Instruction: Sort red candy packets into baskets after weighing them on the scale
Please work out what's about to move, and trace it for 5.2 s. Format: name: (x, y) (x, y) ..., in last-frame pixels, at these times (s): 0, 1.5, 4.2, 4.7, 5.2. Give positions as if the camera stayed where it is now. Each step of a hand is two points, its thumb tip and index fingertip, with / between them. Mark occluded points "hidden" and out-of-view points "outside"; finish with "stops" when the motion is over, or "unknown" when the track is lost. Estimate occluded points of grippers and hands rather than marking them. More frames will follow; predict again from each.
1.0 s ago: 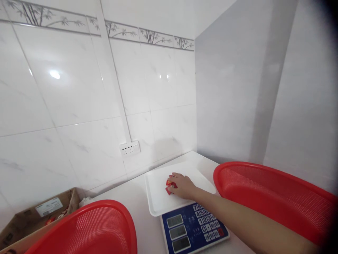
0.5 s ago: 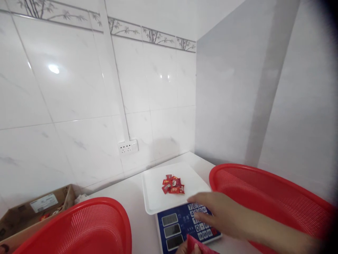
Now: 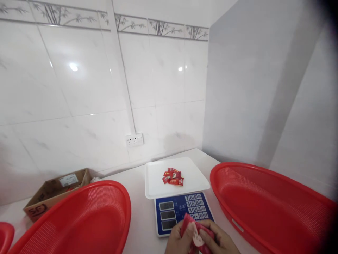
small red candy packet with yellow lettering: hidden (178, 228) hidden hidden (196, 246)
dark red candy packet with white picture: (175, 174) (175, 174) (179, 175) (177, 170) (209, 178)
left hand: (191, 220)/(196, 227) (190, 231)/(188, 220) (182, 175)/(182, 173) (180, 171)/(179, 171) (205, 167)/(205, 164)

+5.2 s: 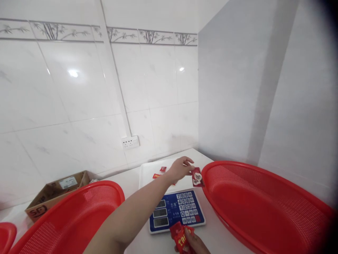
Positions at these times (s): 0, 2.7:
large red candy packet with white oval: (178, 233) (170, 248)
small red candy packet with yellow lettering: (183, 240) outside
dark red candy packet with white picture: (197, 177) (249, 211)
left hand: (193, 167)/(194, 163) (237, 212)/(225, 183)
right hand: (185, 224)/(177, 235) outside

